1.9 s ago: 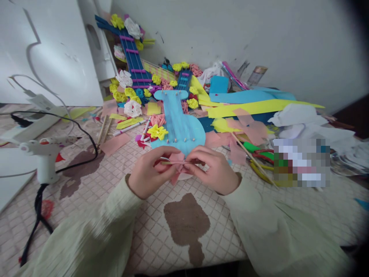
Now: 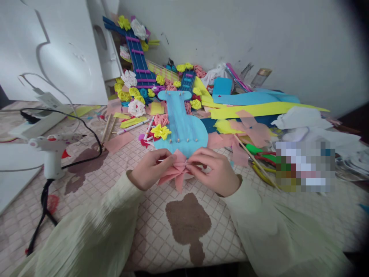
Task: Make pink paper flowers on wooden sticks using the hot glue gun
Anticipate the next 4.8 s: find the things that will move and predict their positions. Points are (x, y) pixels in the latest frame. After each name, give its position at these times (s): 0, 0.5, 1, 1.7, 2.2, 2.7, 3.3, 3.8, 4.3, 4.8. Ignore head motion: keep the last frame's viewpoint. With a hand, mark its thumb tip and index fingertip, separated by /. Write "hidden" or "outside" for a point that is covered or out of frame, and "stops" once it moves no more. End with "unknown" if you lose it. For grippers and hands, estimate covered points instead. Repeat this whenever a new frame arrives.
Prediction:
white hot glue gun: (52, 153) (52, 153) (52, 153) (52, 153) (38, 159) (38, 184) (156, 218) (156, 216) (159, 219) (161, 221)
short wooden stick: (189, 165) (180, 165) (179, 162) (181, 162) hidden hidden hidden hidden hidden hidden
left hand: (179, 157)/(175, 168) (184, 167)/(180, 168) (183, 165)/(178, 167) (183, 164)/(178, 166) (48, 166)/(23, 171) (76, 205)/(78, 190) (134, 223)/(145, 211) (131, 225)/(144, 211) (138, 223)/(146, 214) (144, 224)/(149, 216)
right hand: (190, 165)/(187, 166) (189, 165)/(187, 168) (190, 163)/(185, 164) (188, 164)/(184, 167) (188, 166)/(185, 168) (183, 171)/(180, 173) stops

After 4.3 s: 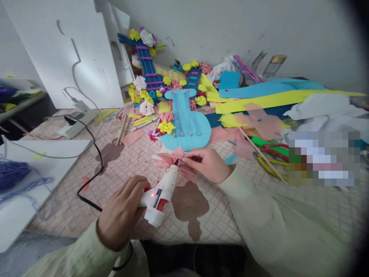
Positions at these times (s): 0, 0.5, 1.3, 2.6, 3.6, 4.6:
white hot glue gun: (161, 195) (162, 197) (159, 196) (87, 140) (93, 140) (93, 140)
left hand: (145, 198)/(151, 192) (150, 199)/(153, 193) (144, 199)/(149, 195) (101, 143)/(99, 148) (184, 164)/(182, 167) (180, 164)/(177, 163)
right hand: (183, 159)/(180, 160) (184, 159)/(181, 161) (183, 160)/(180, 161) (184, 161)/(181, 163) (186, 158)/(184, 160) (184, 160)/(186, 165)

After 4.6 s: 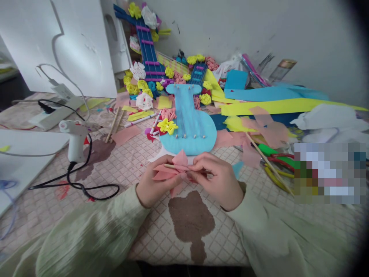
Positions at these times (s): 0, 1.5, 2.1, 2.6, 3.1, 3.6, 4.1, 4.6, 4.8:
pink paper flower: (178, 169) (175, 168) (181, 178) (184, 180) (186, 178) (186, 176) (186, 186) stops
short wooden stick: (175, 167) (177, 168) (210, 158) (208, 161) (206, 160) (211, 158) (204, 167) (202, 166) (196, 172)
left hand: (185, 174)/(181, 172) (181, 168)/(177, 168) (185, 183)/(181, 171) (191, 178)/(185, 174) (190, 175)/(186, 172) (186, 175)/(183, 173) (181, 173)/(188, 184) (184, 177)/(182, 182) (184, 181)/(184, 182)
right hand: (191, 170)/(193, 176) (191, 168)/(188, 169) (206, 164)/(200, 160) (190, 169)/(191, 174) (191, 167)/(195, 177) (193, 166)/(201, 174) (191, 177)/(209, 180) (191, 176)/(197, 179) (187, 178)/(198, 185)

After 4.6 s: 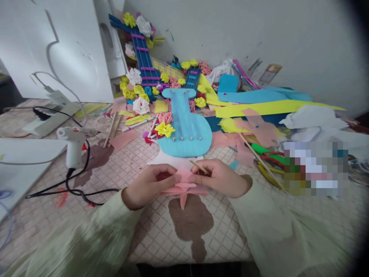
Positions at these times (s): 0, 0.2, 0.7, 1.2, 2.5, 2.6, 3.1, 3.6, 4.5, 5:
pink paper flower: (184, 185) (183, 187) (182, 188) (183, 192) (184, 194) (184, 194) (183, 192) (183, 191) (182, 186) (183, 183)
short wooden stick: (199, 167) (194, 173) (182, 175) (182, 176) (181, 176) (181, 176) (181, 174) (182, 175) (182, 175) (183, 172)
left hand: (183, 178)/(181, 183) (182, 182)/(183, 183) (184, 181)/(187, 180) (186, 181)/(188, 182) (180, 179)/(184, 178) (180, 180)/(184, 179) (179, 178)/(183, 175) (181, 177)/(184, 177) (182, 179)/(183, 171) (185, 179)/(186, 177)
right hand: (189, 177)/(195, 180) (185, 179)/(196, 185) (190, 175)/(182, 173) (190, 175)/(180, 171) (186, 176)/(183, 174) (186, 175)/(184, 174) (188, 173)/(185, 175) (187, 175)/(185, 174) (190, 174)/(185, 178) (189, 172)/(189, 176)

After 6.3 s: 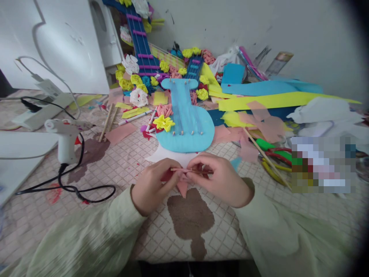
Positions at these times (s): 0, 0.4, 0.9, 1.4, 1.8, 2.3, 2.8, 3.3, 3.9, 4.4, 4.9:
pink paper flower: (182, 181) (182, 178) (182, 176) (185, 176) (181, 172) (183, 171) (185, 170) (181, 168) stops
white hot glue gun: (66, 136) (66, 136) (66, 136) (66, 136) (66, 136) (53, 135) (157, 227) (163, 213) (163, 209) (160, 208) (159, 206)
short wooden stick: (185, 170) (182, 167) (181, 166) (183, 164) (185, 162) (188, 158) (192, 160) (191, 159) (191, 159) (189, 160) (188, 159)
left hand: (181, 173)/(183, 172) (179, 173)/(182, 168) (178, 169)/(180, 167) (172, 171)/(174, 157) (6, 185)/(39, 182) (71, 138)/(71, 154) (110, 239)/(139, 209) (129, 229)/(150, 207) (133, 220)/(148, 206) (134, 219)/(145, 207) (128, 219)/(143, 204)
right hand: (190, 174)/(187, 172) (192, 170)/(185, 169) (188, 170)/(179, 169) (191, 164)/(185, 170) (193, 162)/(187, 165) (192, 163)/(187, 167) stops

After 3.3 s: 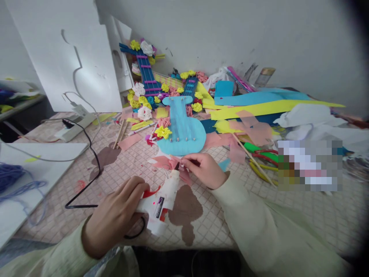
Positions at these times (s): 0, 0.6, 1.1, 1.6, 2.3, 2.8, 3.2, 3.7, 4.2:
white hot glue gun: (160, 202) (161, 200) (158, 199) (157, 198) (76, 146) (85, 145) (92, 144) stops
left hand: (133, 209)/(149, 195) (137, 205)/(148, 195) (137, 205)/(146, 196) (133, 204)/(145, 194) (94, 154)/(90, 157) unknown

